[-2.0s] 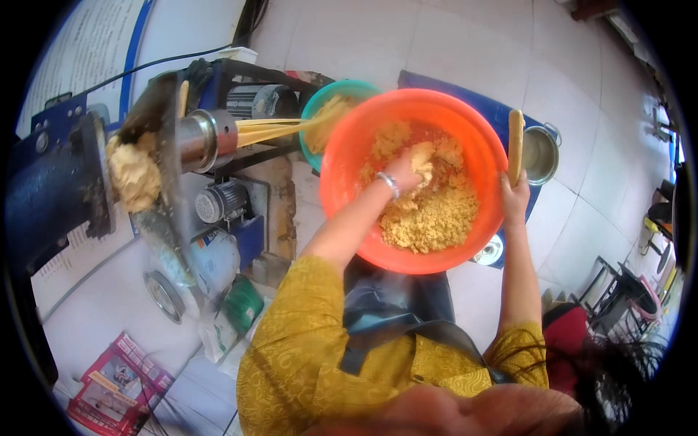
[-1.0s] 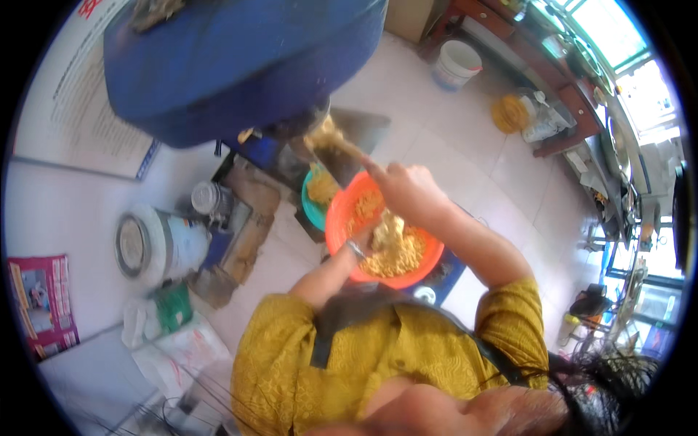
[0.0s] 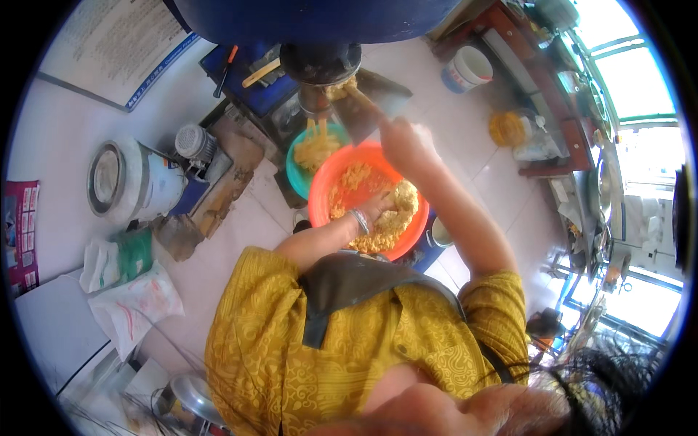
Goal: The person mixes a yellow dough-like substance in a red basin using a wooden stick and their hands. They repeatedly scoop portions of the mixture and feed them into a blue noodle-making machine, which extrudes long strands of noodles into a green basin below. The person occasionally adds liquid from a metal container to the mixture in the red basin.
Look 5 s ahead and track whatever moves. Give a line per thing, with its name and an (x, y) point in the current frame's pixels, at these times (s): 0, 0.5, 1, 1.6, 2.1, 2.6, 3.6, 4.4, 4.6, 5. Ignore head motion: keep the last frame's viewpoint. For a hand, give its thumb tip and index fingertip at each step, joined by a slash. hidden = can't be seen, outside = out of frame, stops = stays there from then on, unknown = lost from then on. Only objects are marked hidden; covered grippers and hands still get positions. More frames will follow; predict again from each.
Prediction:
wooden stick: (369, 106) (389, 99) (366, 102) (372, 105) (371, 100) (365, 107) (367, 98) (367, 108) (364, 107) (371, 104)
yellow dough lump: (400, 205) (403, 203) (399, 213) (394, 211) (389, 203) (388, 209) (386, 209) (387, 209) (386, 210) (396, 209)
left hand: (398, 207)/(401, 192) (390, 196)/(401, 196) (387, 207)/(399, 199) (388, 195)/(402, 194) (376, 188)/(396, 194) (376, 195)/(400, 202) (387, 211)/(397, 207) (385, 216)/(391, 209) (386, 216)/(392, 209) (389, 209)/(403, 203)
right hand: (391, 135)/(378, 111) (406, 133)/(394, 102) (379, 131)/(365, 97) (392, 141)/(381, 105) (399, 138)/(383, 102) (394, 145)/(375, 106) (384, 132)/(374, 107) (390, 138)/(374, 106) (389, 137)/(371, 104) (399, 139)/(384, 106)

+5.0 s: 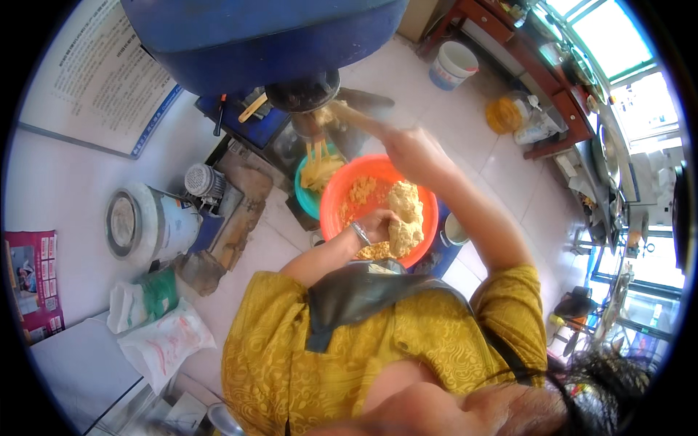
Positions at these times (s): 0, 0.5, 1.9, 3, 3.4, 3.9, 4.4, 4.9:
wooden stick: (361, 121) (355, 130) (360, 131) (356, 142) (353, 133) (355, 125) (350, 129) (348, 126)
left hand: (398, 218)/(411, 211) (400, 214)/(415, 218) (397, 217)/(411, 215) (387, 203)/(410, 210) (399, 224)/(414, 220) (400, 216)/(407, 208) (393, 218)/(396, 204) (389, 222)/(390, 203)
right hand: (393, 151)/(374, 121) (385, 159)/(364, 126) (386, 163)/(367, 126) (391, 168)/(368, 138) (385, 161)/(362, 130) (387, 151)/(367, 122) (384, 154)/(363, 127) (379, 151)/(359, 125)

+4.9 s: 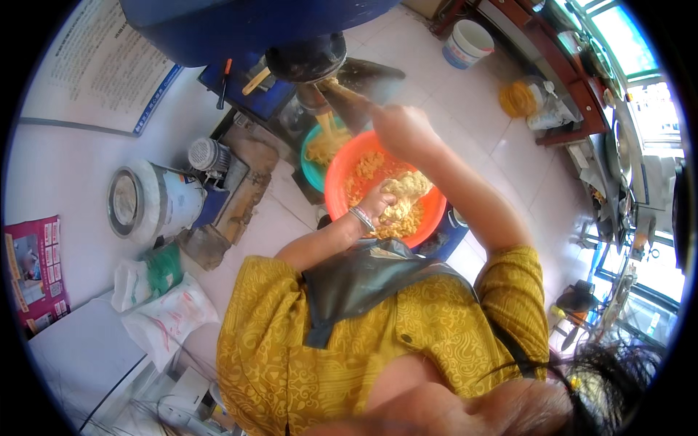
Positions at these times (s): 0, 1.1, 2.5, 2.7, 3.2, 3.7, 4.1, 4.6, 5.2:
wooden stick: (353, 98) (425, 81) (386, 76) (399, 77) (374, 78) (389, 74) (377, 76) (372, 73) (372, 69)
yellow dough lump: (404, 193) (347, 79) (355, 86) (357, 84) (349, 85) stops
left hand: (395, 199)/(397, 180) (354, 94)/(336, 76) (360, 111)/(358, 85) (361, 110)/(351, 78) (367, 113)/(361, 87) (379, 125)/(368, 80) (383, 134)/(374, 90) (375, 121)/(372, 87) (381, 122)/(377, 98)
right hand: (386, 124)/(365, 97) (456, 108)/(440, 86) (425, 100)/(404, 87) (435, 102)/(413, 88) (399, 96)/(388, 90) (435, 94)/(399, 72) (409, 93)/(371, 72) (410, 91)/(374, 72) (398, 86)/(392, 83)

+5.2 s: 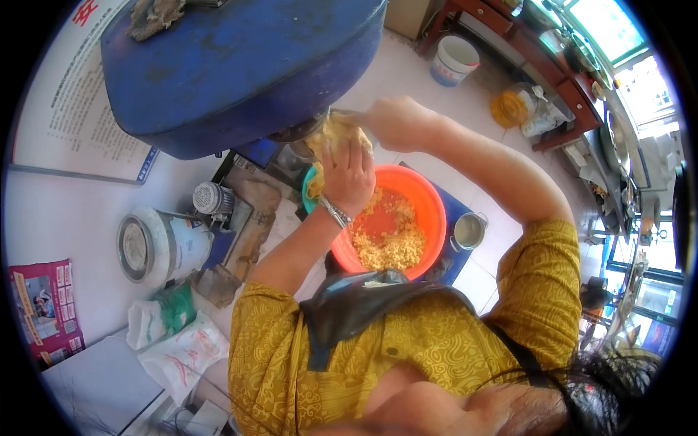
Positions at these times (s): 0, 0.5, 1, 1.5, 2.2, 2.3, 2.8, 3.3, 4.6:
wooden stick: (353, 118) (340, 125) (355, 123) (371, 114) (371, 133) (368, 132) (382, 127) (355, 132) (366, 138)
left hand: (369, 166)/(363, 144) (368, 166)/(363, 144) (371, 169)/(364, 144) (368, 164)/(358, 132) (364, 163)/(354, 138) (366, 162)/(354, 138) (362, 152)/(349, 142) (368, 158)/(355, 143) (370, 157)/(352, 147)
right hand: (380, 132)/(375, 128) (367, 145)/(368, 142) (387, 136)/(381, 133) (416, 128)/(384, 114) (402, 150)/(382, 131) (395, 150)/(378, 133) (413, 149)/(387, 128) (379, 151)/(369, 136) (383, 164)/(368, 132)

